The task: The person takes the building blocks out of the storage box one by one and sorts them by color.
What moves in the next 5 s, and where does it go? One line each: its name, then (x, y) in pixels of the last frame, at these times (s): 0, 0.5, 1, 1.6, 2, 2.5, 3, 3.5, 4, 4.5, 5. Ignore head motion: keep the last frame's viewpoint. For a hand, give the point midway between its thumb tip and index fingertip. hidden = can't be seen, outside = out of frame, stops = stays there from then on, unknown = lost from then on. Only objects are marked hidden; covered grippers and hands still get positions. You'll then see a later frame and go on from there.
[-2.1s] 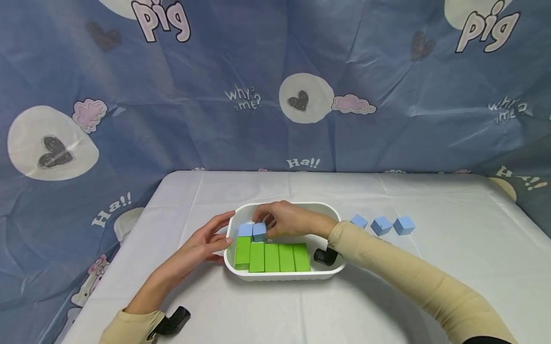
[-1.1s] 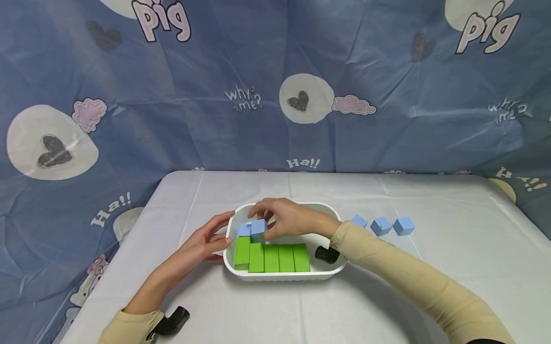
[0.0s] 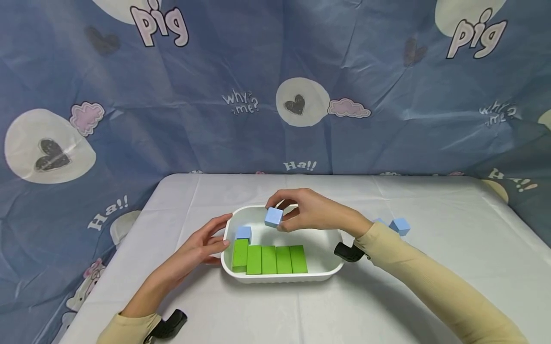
light blue cube: (274, 218) (289, 216) (307, 217) (326, 208) (340, 204) (361, 202) (383, 201) (405, 204) (422, 210) (423, 224) (423, 228)
right hand: (269, 220) (284, 219) (301, 218) (321, 210) (334, 204) (354, 200) (376, 199) (397, 202) (413, 207) (415, 219) (415, 224)

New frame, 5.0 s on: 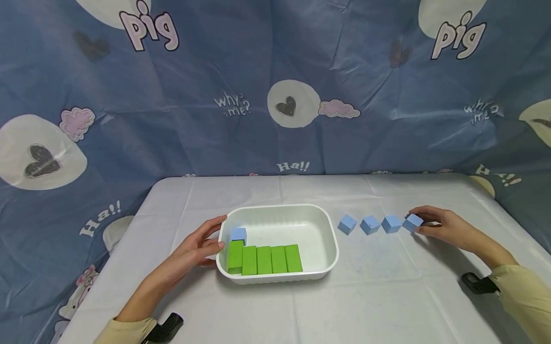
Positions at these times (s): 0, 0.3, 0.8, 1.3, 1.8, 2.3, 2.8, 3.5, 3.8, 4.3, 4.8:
right hand: (406, 221) (406, 219) (405, 208) (384, 205) (360, 205) (325, 205) (289, 211) (256, 222) (249, 224) (239, 232) (235, 237)

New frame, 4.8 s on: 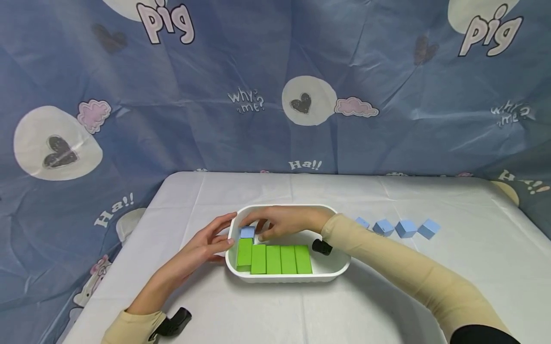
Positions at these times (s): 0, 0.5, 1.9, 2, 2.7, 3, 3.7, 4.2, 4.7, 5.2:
light blue cube: (247, 233) (248, 233) (266, 222) (270, 224) (294, 224) (302, 226) (319, 226) (336, 223) (361, 224) (398, 225)
right hand: (245, 234) (243, 236) (260, 223) (264, 224) (288, 226) (296, 228) (312, 228) (329, 223) (355, 223) (389, 224)

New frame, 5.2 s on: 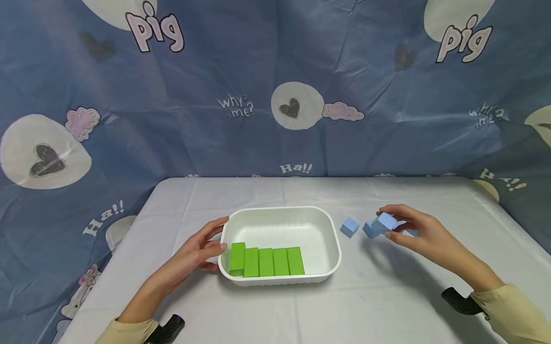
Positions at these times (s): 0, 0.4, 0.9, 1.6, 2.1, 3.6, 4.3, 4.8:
light blue cube: (385, 224) (405, 220) (429, 216) (444, 223) (439, 227) stops
right hand: (377, 223) (397, 220) (421, 215) (437, 219) (432, 223) (421, 207) (385, 207) (350, 228)

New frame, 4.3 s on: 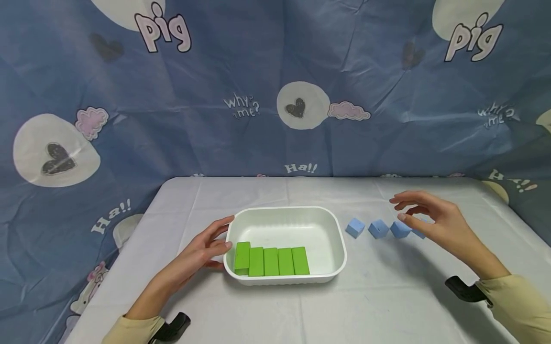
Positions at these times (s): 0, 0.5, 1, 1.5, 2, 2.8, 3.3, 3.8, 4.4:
green rectangular block: (300, 261) (300, 261) (300, 261) (300, 261) (301, 260) (299, 253) (298, 244) (300, 238) (300, 238)
right hand: (392, 208) (356, 228) (315, 240) (296, 256) (295, 261) (294, 253) (294, 242) (295, 235) (296, 236)

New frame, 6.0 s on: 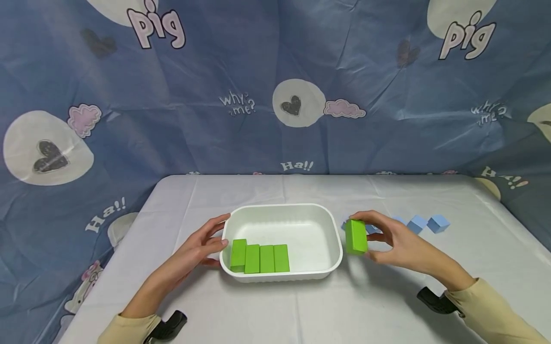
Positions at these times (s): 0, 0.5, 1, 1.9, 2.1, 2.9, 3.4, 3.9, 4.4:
green rectangular block: (356, 237) (361, 254) (358, 262) (356, 268) stops
right hand: (354, 236) (355, 252) (352, 259) (353, 247) (347, 243) (300, 244) (278, 256) stops

